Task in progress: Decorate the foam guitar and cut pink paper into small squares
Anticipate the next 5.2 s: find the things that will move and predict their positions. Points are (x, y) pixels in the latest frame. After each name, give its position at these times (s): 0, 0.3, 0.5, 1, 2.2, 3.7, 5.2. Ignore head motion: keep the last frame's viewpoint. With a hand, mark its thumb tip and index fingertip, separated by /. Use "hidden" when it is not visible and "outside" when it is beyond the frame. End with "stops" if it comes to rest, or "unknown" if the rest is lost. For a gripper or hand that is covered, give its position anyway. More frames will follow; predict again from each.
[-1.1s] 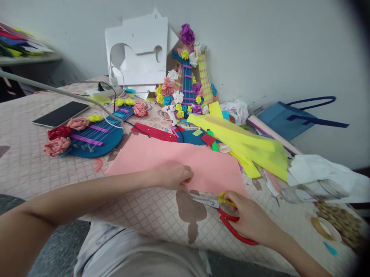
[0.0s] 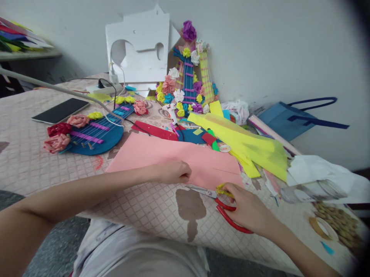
red and yellow handled scissors: (217, 198) (212, 193) (209, 192) (204, 192) (201, 192) (196, 190) (187, 189)
left hand: (185, 179)/(184, 183) (185, 175)/(185, 180) (178, 170)/(183, 174) (171, 177)/(187, 177) stops
right hand: (222, 203)/(220, 194) (216, 199)/(215, 191) (213, 198)/(212, 190) (207, 199)/(206, 189) (202, 201)/(204, 188) (199, 199)/(200, 187) (190, 199)/(193, 187)

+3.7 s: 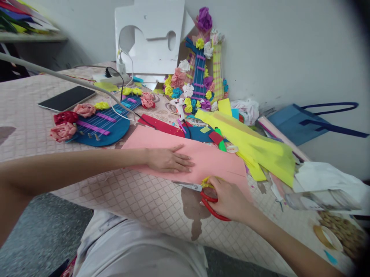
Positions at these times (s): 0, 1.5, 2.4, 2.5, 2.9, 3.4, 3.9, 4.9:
red and yellow handled scissors: (202, 189) (193, 188) (187, 186) (187, 186) (182, 184) (182, 185) (178, 183) (174, 182)
left hand: (179, 173)/(194, 174) (179, 173)/(194, 174) (169, 168)/(184, 168) (169, 168)/(184, 168) (169, 168)/(184, 168) (168, 168)/(184, 169) (168, 168)/(183, 169) (160, 165)/(175, 165)
right hand: (204, 199)/(206, 186) (196, 198)/(198, 186) (189, 197)/(193, 185) (188, 198)/(193, 184) (187, 190)/(190, 184) (186, 193)/(188, 185) (181, 190)/(185, 183) (178, 188)/(181, 181)

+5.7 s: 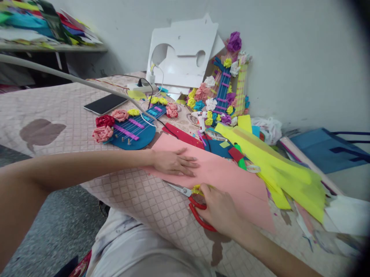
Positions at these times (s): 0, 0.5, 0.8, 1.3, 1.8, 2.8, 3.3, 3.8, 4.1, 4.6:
red and yellow handled scissors: (191, 195) (190, 193) (188, 192) (185, 189) (183, 189) (179, 186) (175, 185) (171, 182) (171, 182) (168, 180)
left hand: (183, 177)/(196, 180) (177, 174)/(192, 175) (177, 174)/(191, 175) (173, 169)/(189, 168) (172, 169)/(188, 169) (169, 166)/(183, 165) stops
right hand: (196, 203)/(200, 196) (193, 201)/(198, 195) (192, 200)/(197, 195) (189, 198)/(194, 193) (189, 197)/(193, 192) (182, 194)/(188, 188) (179, 192)/(184, 186) (173, 190)/(179, 181) (173, 191)/(180, 183) (172, 187)/(176, 180)

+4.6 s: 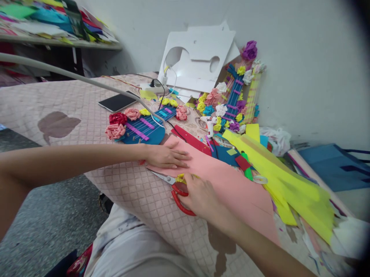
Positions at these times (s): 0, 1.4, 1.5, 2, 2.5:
red and yellow handled scissors: (175, 182) (236, 168) (235, 168) (300, 153) hidden
large pink paper sheet: (214, 178) (211, 165) (210, 165) (267, 164) hidden
pink paper strip: hidden (212, 192) (212, 192) (213, 200) (223, 196)
left hand: (177, 169)/(191, 169) (187, 166)/(186, 169) (187, 168)/(186, 171) (186, 176)/(190, 180) (188, 164)/(195, 161)
right hand: (178, 190)/(183, 183) (238, 173)/(240, 171) (238, 173)/(239, 170) (299, 150)/(304, 153) unknown

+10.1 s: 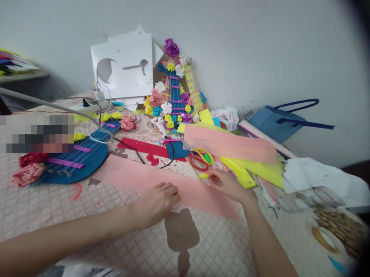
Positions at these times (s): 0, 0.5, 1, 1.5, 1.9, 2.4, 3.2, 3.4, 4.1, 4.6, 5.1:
pink paper strip: (171, 187) (171, 191) (173, 204) (177, 206) (162, 196) (162, 201) (175, 209) (180, 223) (156, 197) (153, 203) (153, 206)
left hand: (170, 209)/(177, 206) (170, 207)/(174, 210) (153, 214)/(164, 214) (168, 220)/(175, 217) (155, 193)/(156, 196) (149, 199)/(148, 202) (152, 225)/(160, 219) (158, 236)/(166, 238) (153, 223)/(157, 209) (124, 188)/(114, 165) (113, 177)/(110, 161)
right hand: (210, 183)/(209, 181) (214, 194)/(205, 178) (207, 209)/(199, 210) (207, 188)/(195, 186) (194, 190)/(175, 182) (179, 197)/(172, 179) (200, 212)/(188, 185) (211, 233)/(201, 234) (166, 207)/(164, 186) (167, 214)/(161, 188) (170, 217)/(162, 192)

